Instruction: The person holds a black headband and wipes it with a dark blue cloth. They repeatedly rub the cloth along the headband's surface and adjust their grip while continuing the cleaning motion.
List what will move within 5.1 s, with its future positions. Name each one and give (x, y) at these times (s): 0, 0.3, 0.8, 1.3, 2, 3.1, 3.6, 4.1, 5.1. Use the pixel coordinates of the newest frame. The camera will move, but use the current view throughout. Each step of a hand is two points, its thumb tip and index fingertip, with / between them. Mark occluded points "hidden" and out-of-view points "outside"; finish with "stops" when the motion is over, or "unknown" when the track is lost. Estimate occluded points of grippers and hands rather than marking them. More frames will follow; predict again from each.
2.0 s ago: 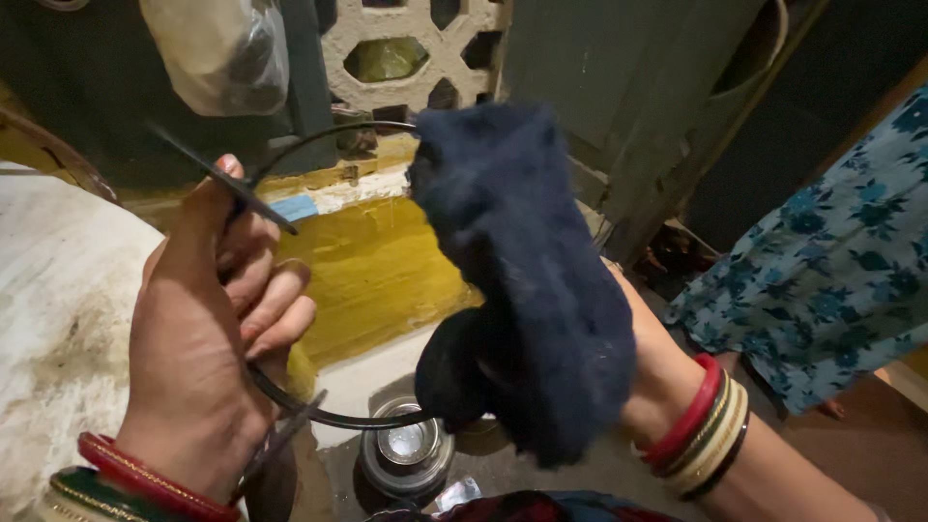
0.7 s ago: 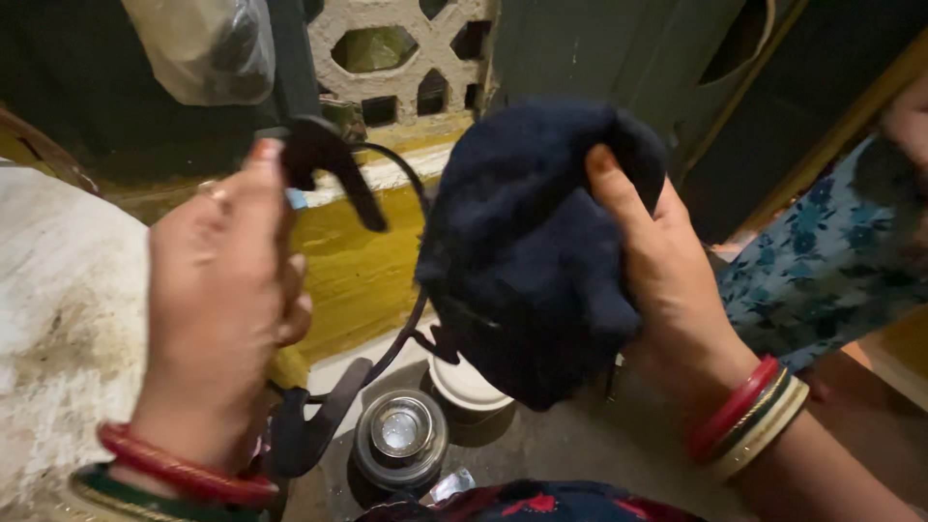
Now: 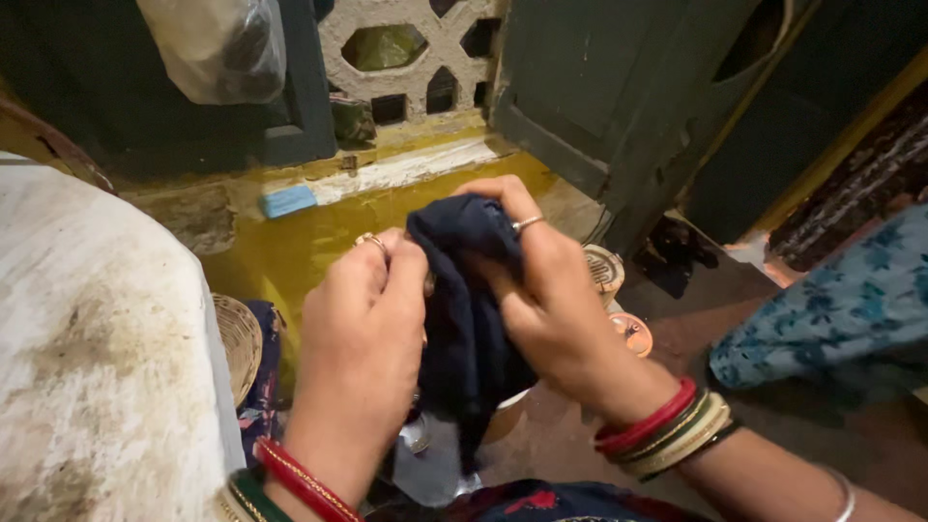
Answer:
black metal ring with prongs (burner stand): (428, 355) (457, 376) (446, 360) (440, 341) (418, 281) (447, 321) (431, 320) (510, 357) (492, 353)
dark blue cloth: (467, 312) (487, 283) (480, 267) (592, 251) (475, 289) (489, 313) (518, 222) (563, 255) (567, 261)
left hand: (407, 244)/(418, 290) (436, 245)/(441, 295) (423, 217)/(469, 240) (393, 225)/(419, 287) (384, 156)/(400, 227) (405, 226)/(425, 288) (402, 201)/(420, 260) (490, 222)/(521, 260) (482, 223)/(519, 259)
right hand: (471, 253)/(457, 197) (496, 184)/(466, 201) (494, 208)/(489, 163) (651, 121)/(623, 140) (451, 229)/(474, 159) (453, 255)/(459, 253) (560, 162)/(531, 142) (508, 192)/(514, 185) (533, 184)/(528, 150)

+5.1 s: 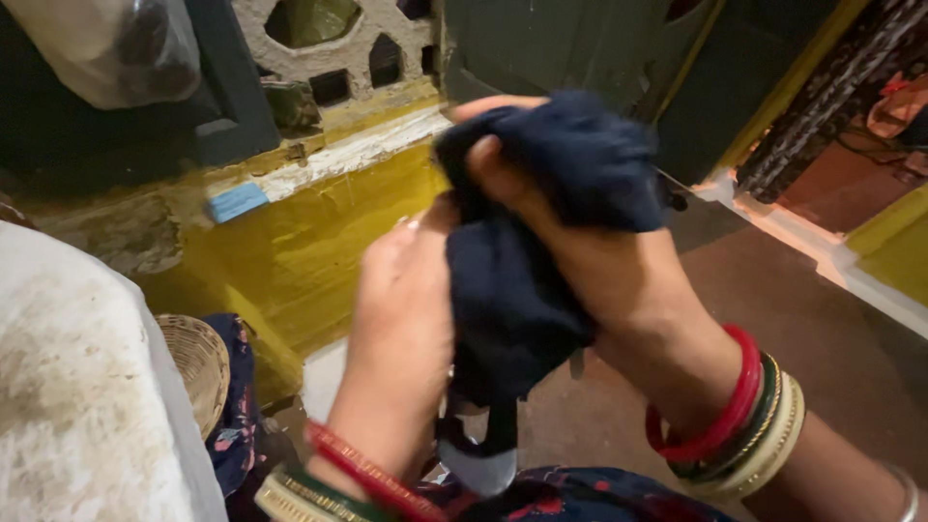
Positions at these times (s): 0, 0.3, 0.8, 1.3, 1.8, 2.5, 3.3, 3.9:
black metal ring with prongs (burner stand): (464, 348) (436, 361) (424, 325) (427, 329) (458, 341) (421, 338) (452, 357) (442, 355)
dark blue cloth: (529, 239) (497, 271) (544, 232) (473, 267) (507, 268) (500, 273) (498, 284) (486, 319)
left hand: (435, 208)/(480, 241) (414, 237)/(435, 292) (374, 212)/(399, 276) (371, 193)/(431, 269) (408, 201)/(455, 277) (365, 203)/(414, 269) (400, 225)/(434, 287) (391, 227)/(426, 281)
right hand: (479, 159)/(469, 120) (439, 236)/(414, 184) (483, 167)/(535, 135) (427, 250)/(414, 173) (462, 208)/(464, 184) (518, 197)/(423, 198) (464, 225)/(459, 167) (457, 234)/(428, 241)

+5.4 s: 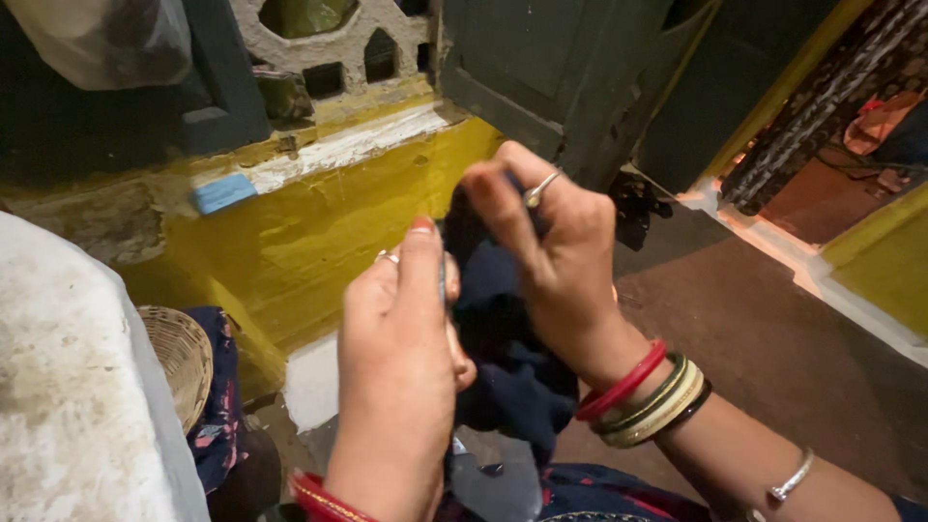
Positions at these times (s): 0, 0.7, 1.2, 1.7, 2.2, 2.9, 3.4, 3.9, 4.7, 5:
black metal ring with prongs (burner stand): (467, 370) (428, 342) (327, 296) (503, 334) (488, 331) (508, 315) (416, 305) (450, 327) (349, 300) (273, 258)
dark blue cloth: (505, 326) (454, 291) (561, 247) (502, 319) (498, 324) (555, 305) (577, 283) (575, 249) (525, 253) (555, 264)
left hand: (412, 228)/(449, 293) (356, 193)/(399, 268) (244, 149)/(282, 246) (459, 221)/(456, 321) (467, 236)/(456, 326) (468, 226)/(483, 321) (291, 200)/(314, 255) (390, 200)/(383, 196) (363, 219)/(311, 171) (319, 212)/(236, 104)
right hand: (481, 189)/(476, 191) (435, 215)/(444, 193) (646, 109)/(601, 109) (494, 152)/(496, 214) (501, 139)/(461, 236) (532, 173)/(508, 198) (623, 141)/(523, 153) (533, 162)/(510, 164) (610, 144)/(506, 168) (631, 146)/(538, 162)

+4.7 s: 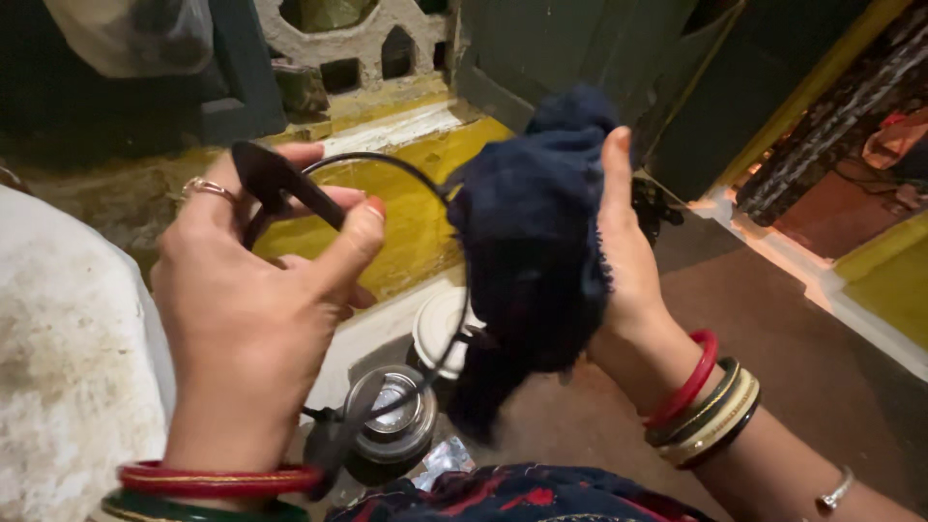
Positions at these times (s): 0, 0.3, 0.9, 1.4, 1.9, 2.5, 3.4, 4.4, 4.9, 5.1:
black metal ring with prongs (burner stand): (355, 290) (279, 246) (434, 329) (401, 336) (416, 260) (398, 206) (468, 236) (435, 265) (423, 270) (433, 262)
dark blue cloth: (534, 246) (564, 258) (586, 229) (567, 288) (603, 254) (492, 242) (576, 146) (480, 165) (507, 174) (461, 133)
left hand: (370, 209)/(318, 159) (325, 200)/(243, 88) (368, 284)/(382, 199) (315, 281)/(340, 241) (334, 169)/(352, 146) (301, 161)/(319, 199) (498, 257)/(448, 219) (475, 243)/(411, 238) (457, 228)/(413, 250) (423, 193)/(391, 205)
right hand: (623, 135)/(515, 160) (644, 137)/(548, 154) (535, 239)/(518, 240) (582, 251)/(508, 273) (593, 169)/(578, 181) (545, 159)/(480, 203) (620, 66)/(589, 64) (506, 98)/(524, 89) (542, 91)/(501, 101) (455, 138)/(484, 72)

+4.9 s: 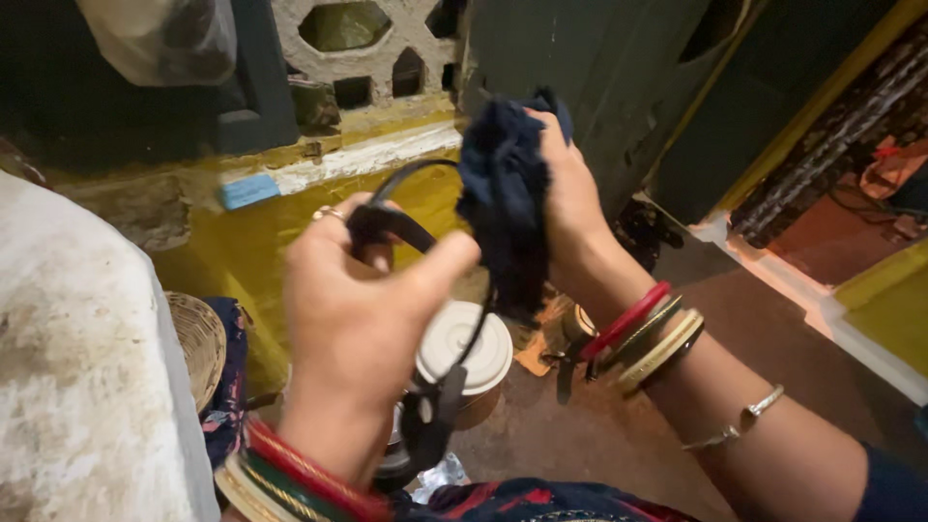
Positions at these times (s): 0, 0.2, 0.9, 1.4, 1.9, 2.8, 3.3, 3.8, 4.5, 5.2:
black metal ring with prongs (burner stand): (428, 283) (438, 275) (436, 267) (431, 275) (429, 277) (434, 241) (481, 229) (401, 201) (222, 155) hidden
dark blue cloth: (508, 196) (467, 157) (485, 161) (465, 159) (537, 209) (593, 200) (620, 181) (544, 200) (472, 62) hidden
left hand: (462, 243)/(421, 262) (432, 210)/(402, 221) (481, 246)/(439, 238) (478, 245)/(431, 245) (453, 272)/(394, 250) (348, 167)/(339, 188) (343, 133)/(324, 203) (277, 158)/(274, 233) (222, 97)/(212, 175) (321, 186)/(312, 252)
right hand: (542, 121)/(504, 129) (461, 161)/(489, 103) (504, 114)/(493, 105) (477, 138)/(501, 96) (585, 142)/(514, 158) (619, 150)/(538, 117) (599, 78)/(600, 81) (557, 143)/(523, 146) (504, 40)/(438, 69) (423, 121)/(361, 143)

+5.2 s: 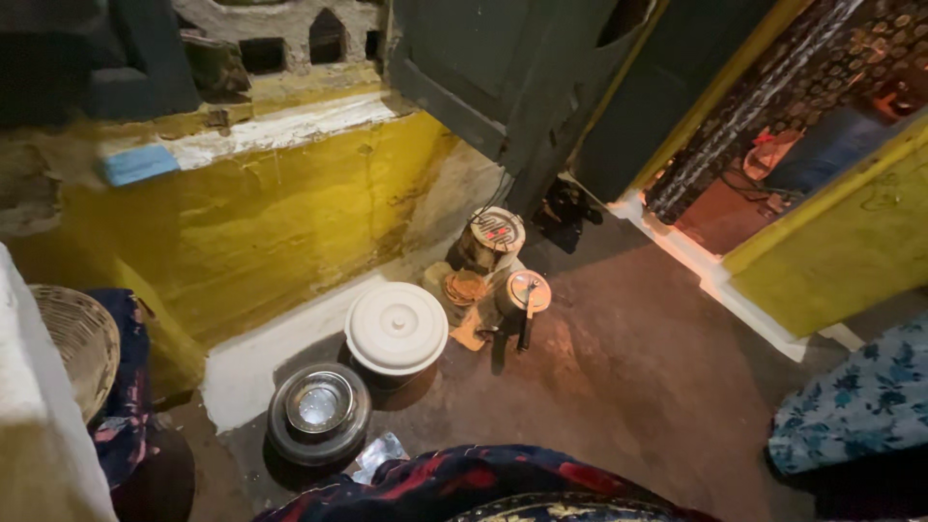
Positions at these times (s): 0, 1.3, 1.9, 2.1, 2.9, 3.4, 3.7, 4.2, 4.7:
black metal ring with prongs (burner stand): hidden (284, 291) (323, 262) (315, 237) (164, 156) (273, 172) (295, 175) (279, 180) (308, 213)
dark blue cloth: hidden (418, 245) (433, 199) (418, 174) (358, 178) (441, 144) (440, 188) (447, 214) (441, 191)
left hand: (222, 165)/(218, 242) (155, 230)/(106, 261) (203, 198)/(176, 222) (140, 165)/(127, 176) outside outside/(169, 155) (78, 98)/(92, 135) (70, 157)/(87, 207) (118, 165)/(141, 221)
right hand: (340, 89)/(266, 114) (399, 132)/(374, 192) (404, 106)/(378, 131) (393, 70)/(390, 108) (383, 89)/(294, 136) (408, 67)/(440, 152) (421, 65)/(434, 125) (426, 125)/(449, 194) (446, 97)/(466, 154)

